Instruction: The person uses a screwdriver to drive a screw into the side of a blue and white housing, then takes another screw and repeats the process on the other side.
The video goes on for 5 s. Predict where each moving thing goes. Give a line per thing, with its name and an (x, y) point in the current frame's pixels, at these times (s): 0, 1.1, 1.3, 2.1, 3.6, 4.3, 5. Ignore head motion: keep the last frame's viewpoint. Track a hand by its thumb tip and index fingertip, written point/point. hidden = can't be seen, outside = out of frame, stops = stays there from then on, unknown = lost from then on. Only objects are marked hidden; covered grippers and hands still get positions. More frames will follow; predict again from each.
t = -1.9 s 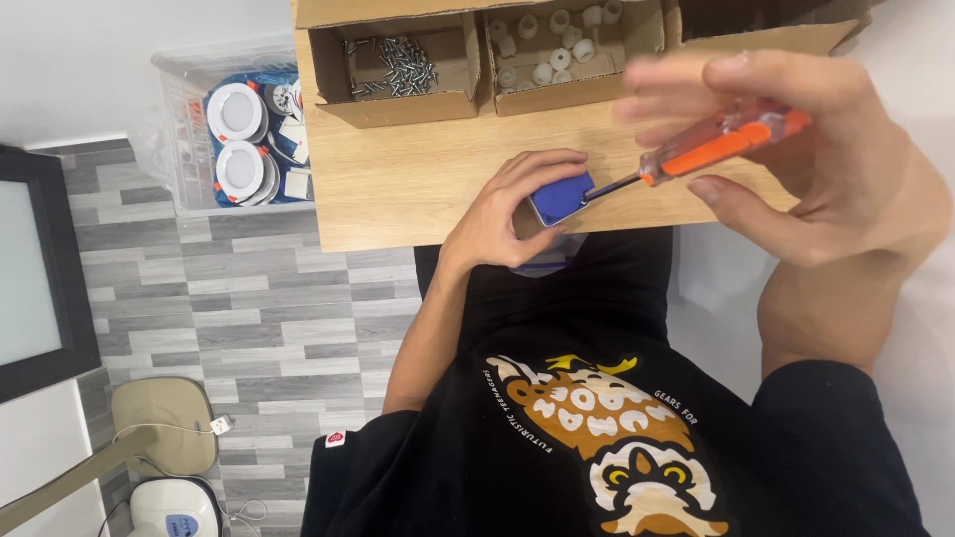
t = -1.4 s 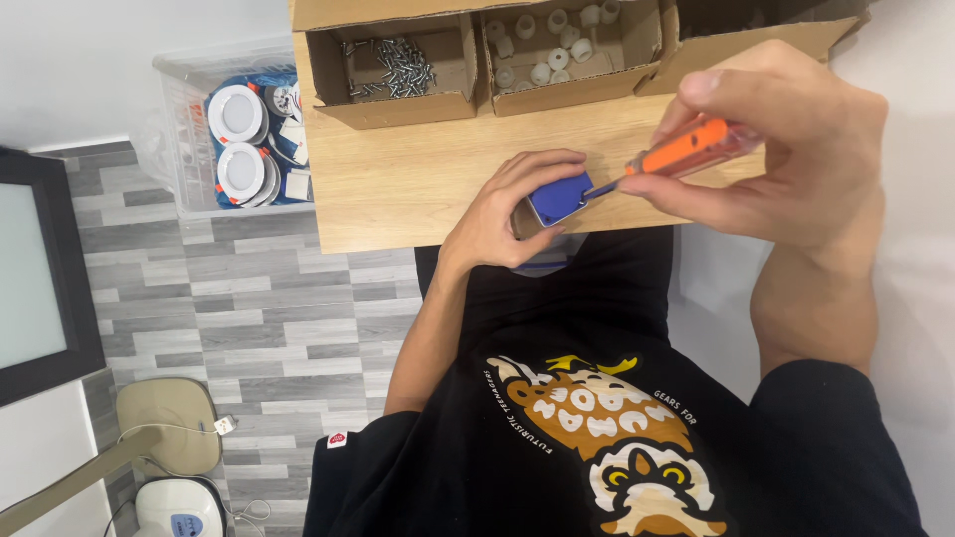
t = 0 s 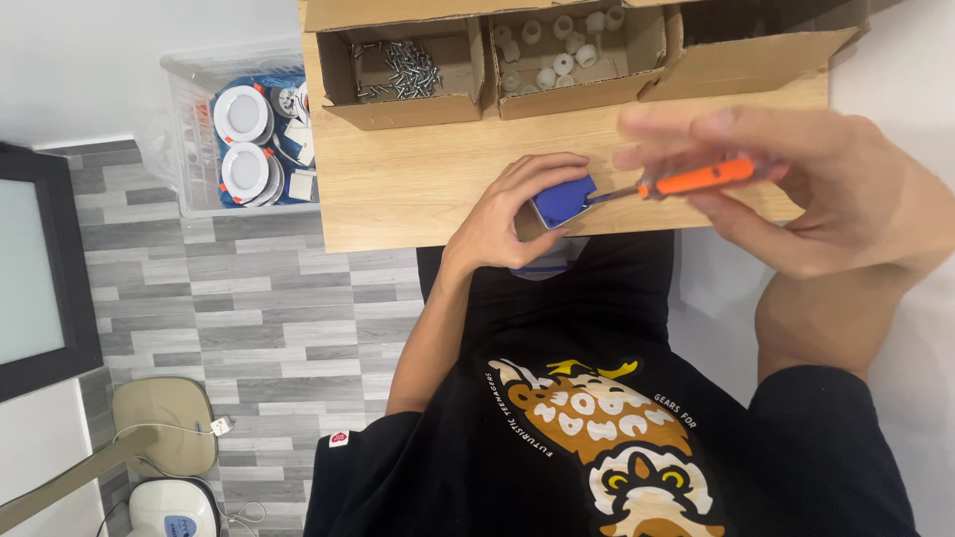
orange-handled screwdriver: (682, 180) (669, 204) (660, 179) (665, 209) (665, 155) (511, 52) (482, 52)
left hand: (564, 226)/(586, 173) (564, 229)/(586, 175) (564, 229)/(586, 174) (566, 230)/(585, 174) (581, 239)/(584, 178) stops
right hand: (700, 189)/(685, 112) (690, 203)/(675, 172) (633, 212)/(664, 143) (701, 207)/(652, 180) (634, 191)/(688, 90) (518, 71)/(535, 24) (485, 68)/(492, 30)

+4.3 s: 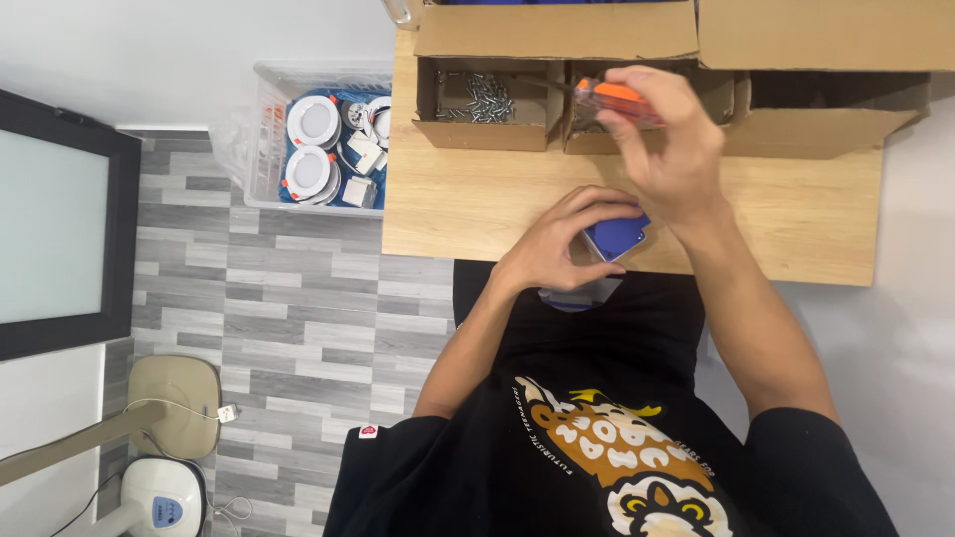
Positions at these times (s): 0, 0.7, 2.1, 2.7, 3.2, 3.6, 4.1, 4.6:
orange-handled screwdriver: (603, 95) (574, 93) (761, 259) (767, 259) stops
small metal screw: hidden hidden (565, 208) (578, 214) (578, 220) (585, 222) (585, 229) (585, 237)
left hand: (627, 271)/(640, 215) (627, 273)/(639, 215) (572, 211)/(573, 190) (567, 211)/(575, 201) (582, 227)/(576, 215) (581, 225)/(580, 220) (578, 230)/(581, 226) (572, 235)/(583, 236)
right hand: (604, 113)/(630, 75) (573, 107)/(589, 76) (806, 278)/(866, 263) (822, 270)/(872, 260) (833, 272)/(883, 256) (833, 275)/(883, 258) (829, 273)/(879, 253) (830, 263)/(879, 247)

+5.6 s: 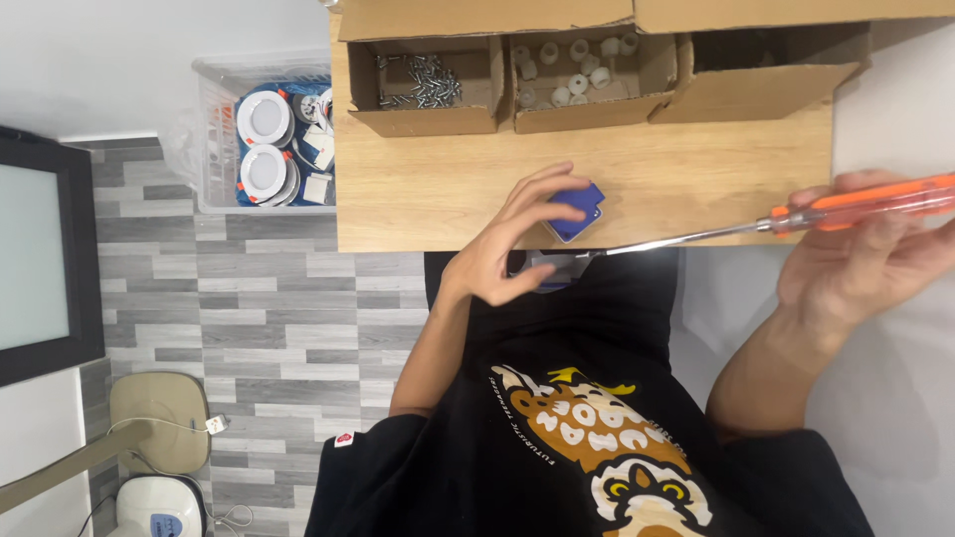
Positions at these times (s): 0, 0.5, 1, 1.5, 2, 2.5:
orange-handled screwdriver: (813, 215) (810, 190) (756, 167) (704, 176) (695, 176) (699, 184)
small metal screw: (576, 257) (617, 228) (606, 220) stops
left hand: (556, 264)/(583, 220) (560, 240)/(589, 202) (568, 245)/(583, 188) stops
right hand: (898, 206)/(944, 176) (874, 185)/(864, 152) (776, 174)/(881, 91) (704, 197)/(769, 108) (620, 195)/(725, 100) (692, 215)/(718, 131)

